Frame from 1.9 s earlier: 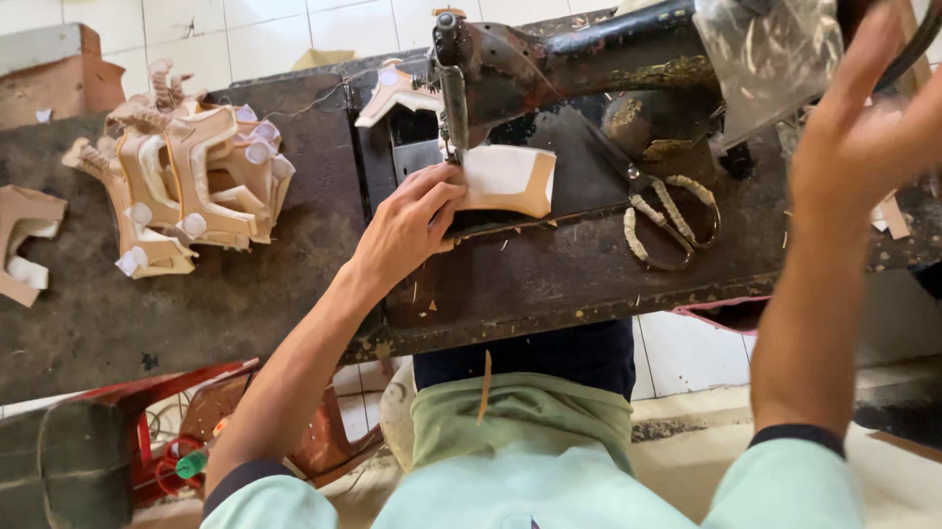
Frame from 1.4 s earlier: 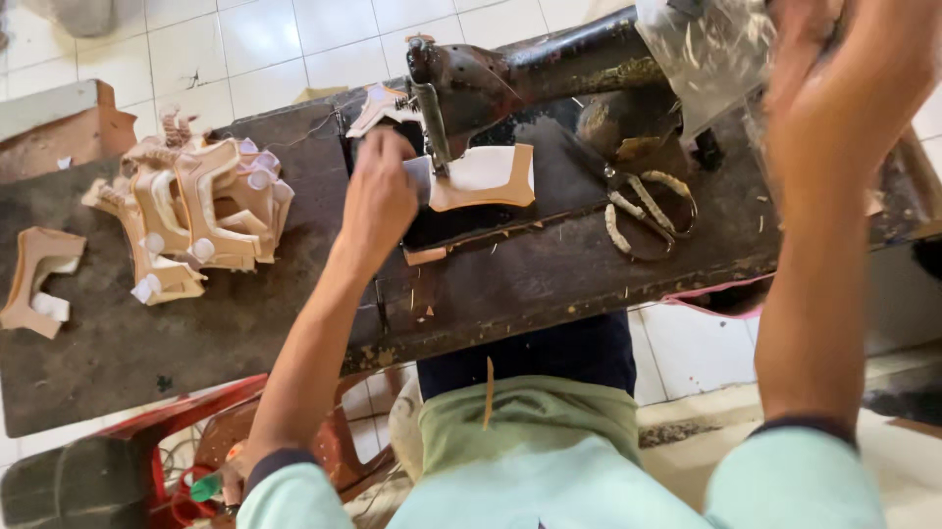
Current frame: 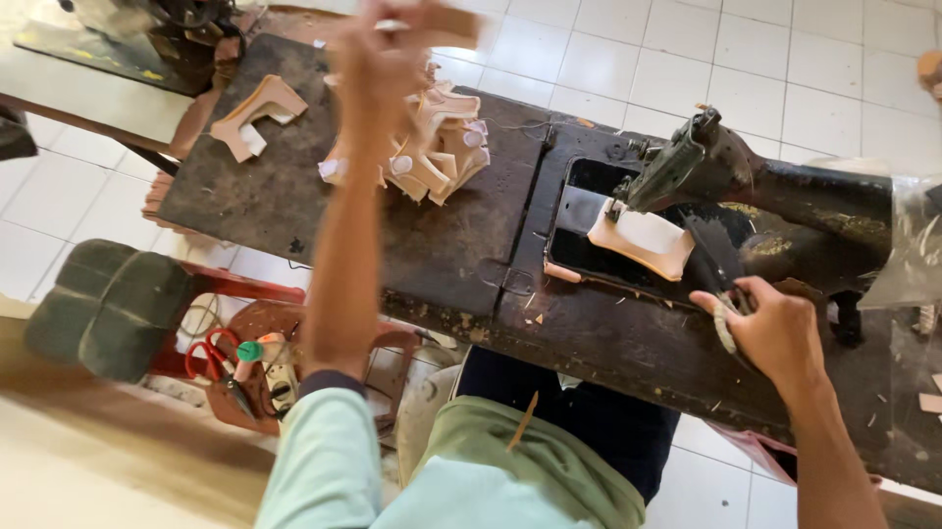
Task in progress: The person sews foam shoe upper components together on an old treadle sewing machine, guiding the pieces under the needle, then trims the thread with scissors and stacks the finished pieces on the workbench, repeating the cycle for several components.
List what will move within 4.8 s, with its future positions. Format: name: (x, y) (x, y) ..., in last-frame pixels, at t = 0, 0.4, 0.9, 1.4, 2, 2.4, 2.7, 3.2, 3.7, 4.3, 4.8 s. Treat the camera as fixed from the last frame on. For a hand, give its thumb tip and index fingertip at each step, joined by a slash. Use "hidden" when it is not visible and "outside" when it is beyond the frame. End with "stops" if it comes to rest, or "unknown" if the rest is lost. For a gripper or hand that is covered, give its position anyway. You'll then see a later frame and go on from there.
tan and white foam shoe upper piece: (643, 240) (643, 240) (652, 236) (655, 233) (652, 235) (643, 239) (633, 249) stops
scissors with cloth-wrapped handles: (726, 291) (766, 333) (797, 344) stops
left hand: (426, 27)/(409, 42) (376, 62)/(369, 62) (615, 251)/(633, 230) (624, 249)/(636, 226) (644, 250)/(649, 230) (646, 260)/(657, 246) (623, 287)/(643, 266) (628, 291)/(645, 266) (624, 292)/(641, 265) (600, 282)/(616, 267) (595, 271)/(610, 256)
right hand: (699, 298)/(742, 283) (754, 340)/(792, 322) (650, 278)/(677, 245) (641, 248)/(649, 233) (640, 252)/(654, 243) (640, 260)/(656, 251) (680, 219)/(678, 218) (660, 217)/(656, 217) (660, 224)/(651, 222) (659, 225)/(654, 224) (629, 299)/(634, 282)

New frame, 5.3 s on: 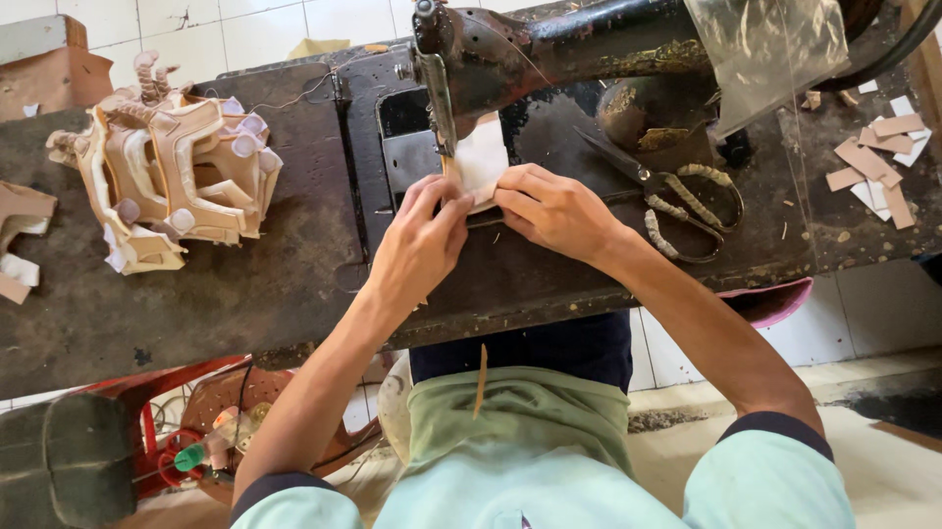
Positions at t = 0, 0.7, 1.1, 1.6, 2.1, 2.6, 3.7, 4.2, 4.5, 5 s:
tan and white foam shoe upper piece: (475, 162) (479, 152) (488, 144) (481, 149) (406, 118) (397, 163) (395, 107) stops
left hand: (459, 222)/(467, 197) (451, 201)/(473, 174) (457, 193)/(456, 176) (445, 170)/(434, 131) (435, 178)/(425, 158) (458, 182)/(430, 163) (439, 160)/(418, 143) stops
right hand: (508, 214)/(497, 199) (512, 202)/(496, 183) (498, 217)/(481, 200) (482, 110)/(492, 133) (480, 117)/(467, 110) (482, 121)/(471, 112) unknown

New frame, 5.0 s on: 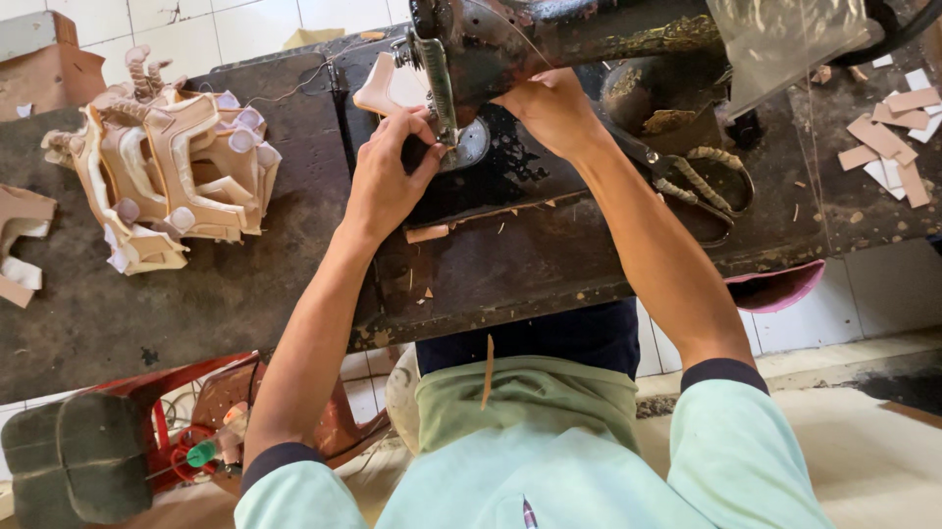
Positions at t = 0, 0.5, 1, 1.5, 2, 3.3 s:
tan and white foam shoe upper piece: (393, 90) (388, 100) (418, 151) (422, 194) (424, 197) (426, 163)
left hand: (439, 149)/(424, 134) (441, 150)/(427, 136) (452, 174)/(425, 169) (429, 167)/(407, 131) (429, 160)/(422, 137) (453, 189)/(454, 154)
right hand: (499, 92)/(510, 108) (488, 99)/(499, 112) (489, 87)/(481, 56) (439, 193)/(462, 149) (438, 197)/(466, 153) outside

